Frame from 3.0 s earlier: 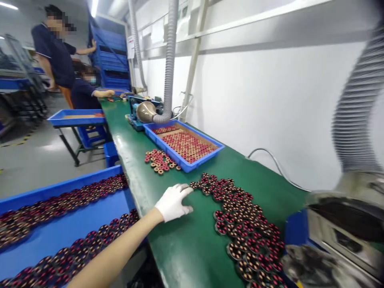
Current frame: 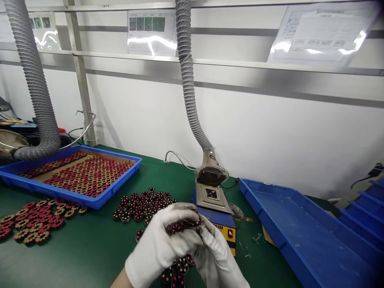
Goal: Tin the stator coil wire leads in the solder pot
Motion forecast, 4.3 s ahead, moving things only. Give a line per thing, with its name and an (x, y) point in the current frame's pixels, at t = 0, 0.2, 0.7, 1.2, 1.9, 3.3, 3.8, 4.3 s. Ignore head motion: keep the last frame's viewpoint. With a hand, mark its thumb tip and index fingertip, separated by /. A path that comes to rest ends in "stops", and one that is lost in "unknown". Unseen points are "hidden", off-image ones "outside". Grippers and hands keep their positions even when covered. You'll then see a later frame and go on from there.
black stator with copper coils: (193, 226) (194, 227) (199, 228) (195, 228) (192, 225) (197, 228) (197, 228) (197, 232)
left hand: (191, 228)/(198, 217) (178, 217)/(186, 218) (204, 250)/(202, 219) (197, 249)/(201, 215) (179, 220)/(185, 217) (191, 230)/(195, 222) (180, 225)/(191, 222) (181, 230)/(191, 226)
right hand: (199, 227)/(194, 214) (203, 228)/(196, 214) (209, 224)/(201, 216) (206, 222)/(195, 216) (194, 226)/(194, 213) (205, 226)/(195, 218) (205, 227)/(198, 215) (207, 230)/(198, 217)

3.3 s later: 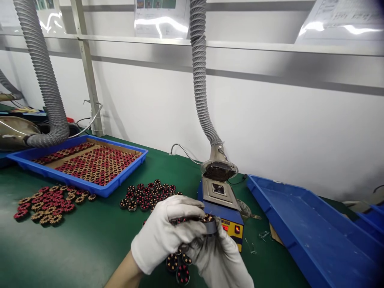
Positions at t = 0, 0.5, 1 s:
left hand: (203, 228)/(207, 219) (191, 221)/(202, 218) (191, 226)/(203, 224)

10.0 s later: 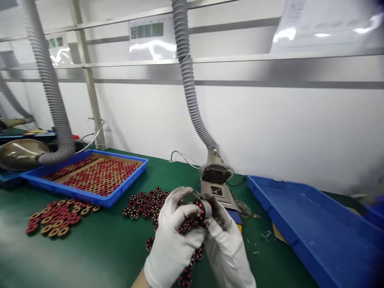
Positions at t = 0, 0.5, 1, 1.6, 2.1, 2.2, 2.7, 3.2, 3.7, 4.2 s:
black stator with red coils: (202, 210) (205, 224) (204, 226) (202, 219) (192, 217) (194, 216) (188, 218) (188, 215) (195, 215) (192, 219)
left hand: (194, 226)/(199, 213) (196, 229)/(207, 216) (203, 229)/(204, 223) (199, 225)/(200, 216) (173, 203)/(182, 208) (179, 210)/(184, 204) (175, 205)/(181, 206) (175, 209)/(181, 199) (187, 227)/(191, 202) (175, 213)/(181, 205)
right hand: (208, 217)/(209, 198) (207, 231)/(209, 208) (222, 215)/(217, 209) (207, 216)/(207, 203) (199, 217)/(193, 205) (203, 217)/(194, 205) (193, 216)/(191, 205) (194, 213)/(191, 203) (205, 209)/(192, 206) (202, 219)/(194, 208)

